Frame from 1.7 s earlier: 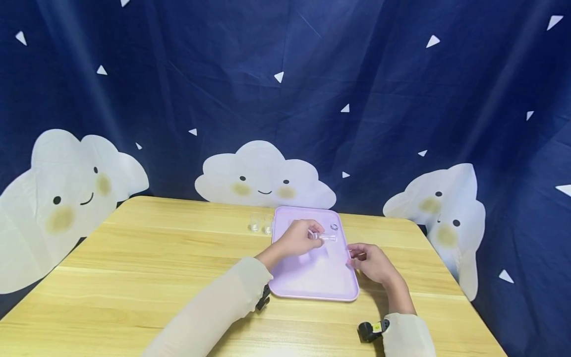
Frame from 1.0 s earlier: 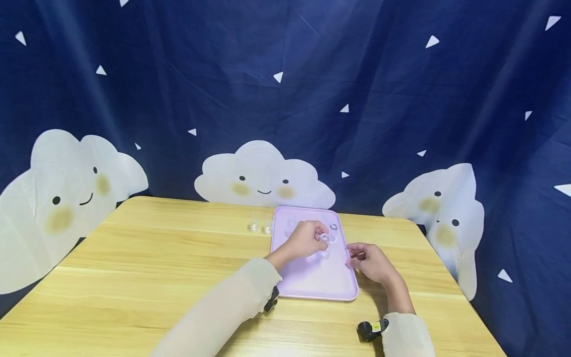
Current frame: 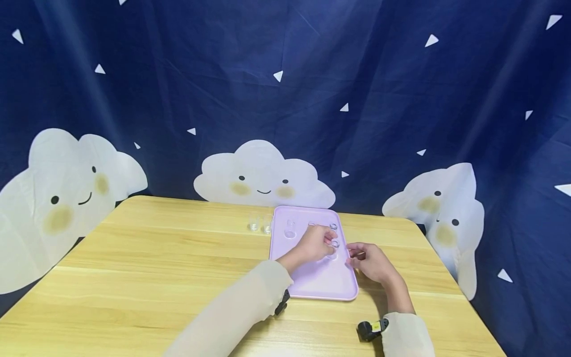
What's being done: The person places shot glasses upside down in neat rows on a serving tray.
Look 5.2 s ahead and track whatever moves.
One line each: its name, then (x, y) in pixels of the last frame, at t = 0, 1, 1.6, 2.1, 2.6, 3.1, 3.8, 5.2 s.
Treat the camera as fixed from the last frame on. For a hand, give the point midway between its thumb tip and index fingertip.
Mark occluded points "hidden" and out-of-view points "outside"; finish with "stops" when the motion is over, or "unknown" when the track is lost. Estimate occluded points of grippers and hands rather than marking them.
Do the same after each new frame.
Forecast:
clear shot glass: (253, 222) (253, 222) (253, 222) (253, 222) (253, 222) (253, 222) (252, 223) (252, 206)
left hand: (335, 246) (336, 243) (307, 225) (275, 218) (254, 214) (251, 218) (254, 223) (254, 211)

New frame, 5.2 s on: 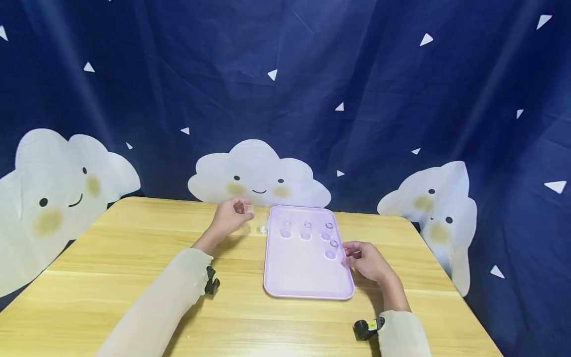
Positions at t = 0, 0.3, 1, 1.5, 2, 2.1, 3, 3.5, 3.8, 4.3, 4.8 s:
clear shot glass: (247, 206) (251, 198) (268, 200) (290, 208) (302, 214) (305, 216) (309, 231) (306, 234) (304, 235) (306, 238) (307, 243)
left hand: (250, 211) (253, 203) (270, 202) (288, 211) (302, 217) (303, 219) (308, 233) (306, 235) (307, 235) (308, 237) (310, 241)

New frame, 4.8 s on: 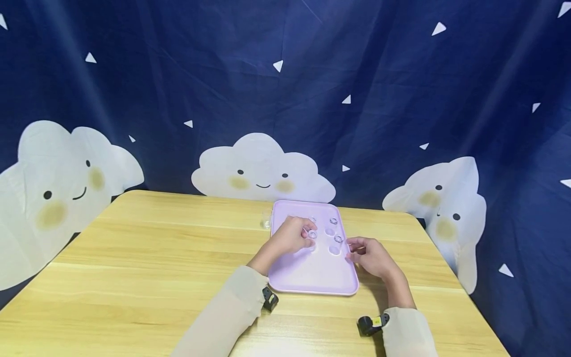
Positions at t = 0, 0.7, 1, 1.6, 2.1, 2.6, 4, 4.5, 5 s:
left hand: (314, 237) (314, 238) (311, 232) (290, 213) (268, 208) (263, 214) (265, 226) (265, 224) (266, 220)

